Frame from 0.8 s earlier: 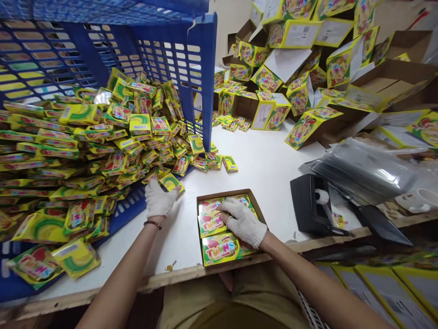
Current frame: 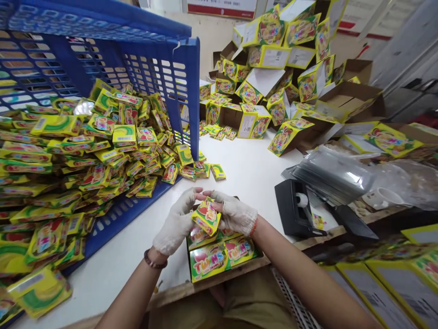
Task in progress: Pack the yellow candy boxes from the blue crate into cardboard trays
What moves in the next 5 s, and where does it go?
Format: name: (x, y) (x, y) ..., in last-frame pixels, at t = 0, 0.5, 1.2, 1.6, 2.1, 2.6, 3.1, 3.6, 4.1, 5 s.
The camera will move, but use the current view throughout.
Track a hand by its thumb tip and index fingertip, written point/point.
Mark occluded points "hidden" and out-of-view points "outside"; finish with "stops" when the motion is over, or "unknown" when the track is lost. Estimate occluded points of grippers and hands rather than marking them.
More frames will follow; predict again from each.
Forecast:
yellow candy box: hidden hidden hidden hidden hidden (158, 189) (204, 212) (193, 216) (197, 213) (197, 213)
yellow candy box: hidden hidden hidden hidden hidden hidden (160, 191) (160, 191) (164, 186) (216, 187)
yellow candy box: hidden hidden hidden hidden hidden hidden hidden hidden (179, 178) (207, 204)
left hand: (205, 212)/(203, 205) (198, 238)/(202, 236) (155, 191)/(148, 185) (147, 189)/(147, 189) (156, 185)/(149, 181) (158, 194)/(149, 186) (202, 219)/(198, 200) (188, 215)/(182, 201) (164, 191)/(164, 189) unknown
right hand: (211, 204)/(206, 194) (208, 210)/(206, 209) (213, 212)/(210, 212) (214, 210)/(210, 209) (214, 211)/(209, 210) (214, 211)/(210, 210) (211, 200)/(210, 200) (201, 208)/(199, 206) (208, 202)/(207, 188) (217, 186)/(216, 186)

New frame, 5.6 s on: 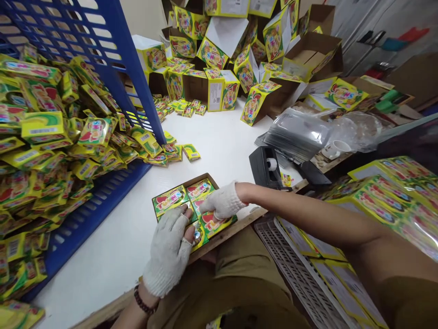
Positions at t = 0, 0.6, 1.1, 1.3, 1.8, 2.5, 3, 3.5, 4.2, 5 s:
yellow candy box: hidden hidden (156, 163) (175, 181) (198, 198) (204, 204) (204, 204) (204, 204) hidden hidden
yellow candy box: hidden hidden (119, 156) (142, 173) (171, 195) (199, 178) (197, 185) (197, 185) (197, 185) hidden
yellow candy box: hidden hidden hidden hidden (142, 199) (142, 199) (152, 194) (155, 184) (180, 191) (185, 194)
left hand: (191, 227)/(194, 211) (85, 153)/(99, 156) (137, 163)/(143, 162) (156, 185)/(164, 182) (176, 207)/(174, 199) (194, 184)/(191, 170) (148, 205)/(152, 193) (159, 197)/(146, 179) (184, 203)/(174, 188) (184, 204)/(176, 189)
right hand: (214, 217)/(210, 215) (202, 223)/(201, 224) (187, 179)/(186, 163) (180, 169)/(180, 160) (202, 203)/(199, 197) (197, 177)/(199, 153) (202, 179)/(201, 170) (202, 199)/(200, 176) (203, 200)/(203, 179) (202, 208)/(201, 190)

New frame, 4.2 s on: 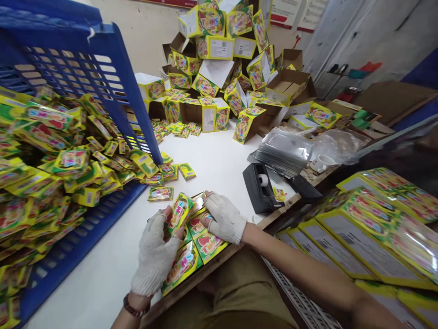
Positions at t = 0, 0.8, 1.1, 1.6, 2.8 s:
yellow candy box: (179, 212) (185, 215) (186, 207) (197, 208) hidden
yellow candy box: (161, 194) (161, 194) (161, 194) (167, 196) (192, 206)
left hand: (183, 225)/(174, 208) (183, 225)/(176, 210) (184, 221)/(180, 200) (162, 198)/(164, 189) (175, 218)/(174, 211)
right hand: (203, 220)/(202, 198) (202, 229)/(201, 210) (204, 197)/(196, 186) (202, 215)/(201, 213) (187, 205)/(183, 205)

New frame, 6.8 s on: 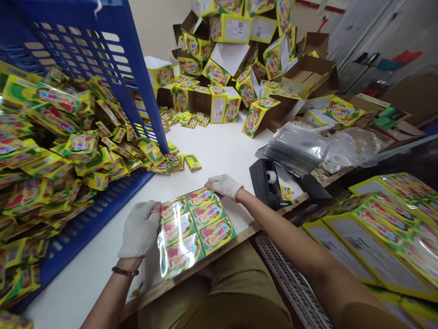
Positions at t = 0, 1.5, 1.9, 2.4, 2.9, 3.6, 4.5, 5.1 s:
yellow cardboard tray: (196, 230) (196, 230) (196, 230) (196, 230) (196, 230) (202, 200) (213, 183) (214, 183)
clear plastic cover sheet: (192, 230) (189, 223) (191, 226) (193, 224) (193, 223) (198, 197) (209, 179) (210, 180)
strip of clear tape: hidden (287, 203) (276, 222) (224, 202) (221, 205) hidden hidden hidden
strip of clear tape: hidden hidden hidden hidden hidden hidden (289, 203) (254, 213)
left hand: (161, 206)/(164, 207) (227, 215)/(220, 191) (228, 218)/(220, 192) (224, 211)/(217, 190) (218, 208)/(217, 192) (202, 231)/(213, 223) (216, 209)/(222, 203) (211, 214)/(216, 215)
right hand: (207, 185)/(209, 191) (288, 206)/(289, 215) (274, 218)/(284, 227) (224, 207)/(229, 206) (218, 209)/(220, 209) (227, 217)/(219, 204) (290, 203)/(291, 211) (254, 209)/(256, 219)

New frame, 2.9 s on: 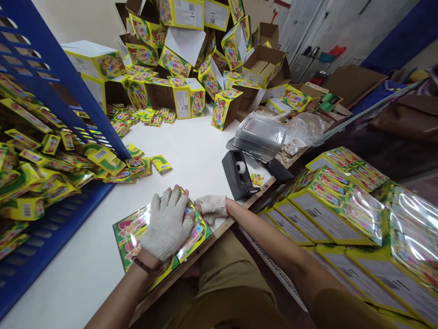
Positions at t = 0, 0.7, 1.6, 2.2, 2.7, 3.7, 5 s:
yellow cardboard tray: (163, 236) (167, 208) (179, 186) (180, 186) (179, 187) (184, 190) (184, 188)
clear plastic cover sheet: (163, 234) (166, 204) (177, 183) (179, 183) stops
strip of clear tape: hidden hidden (257, 192) (226, 209) (195, 207) hidden hidden
left hand: (190, 211)/(188, 194) (175, 240)/(185, 229) (188, 213)/(194, 205) (184, 218)/(188, 219) (187, 219)/(195, 206) (166, 212)/(167, 209) (183, 218)/(186, 221)
right hand: (191, 212)/(195, 211) (200, 219)/(191, 206) (258, 192)/(260, 199) (225, 206)/(229, 214) (191, 207)/(201, 214) (204, 181)/(208, 172) (251, 201)/(256, 209)

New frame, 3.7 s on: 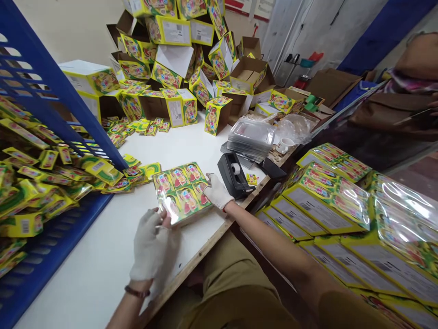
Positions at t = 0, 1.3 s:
left hand: (167, 216)/(168, 214) (184, 221)/(187, 224)
right hand: (202, 184)/(205, 176) (248, 200)/(254, 207)

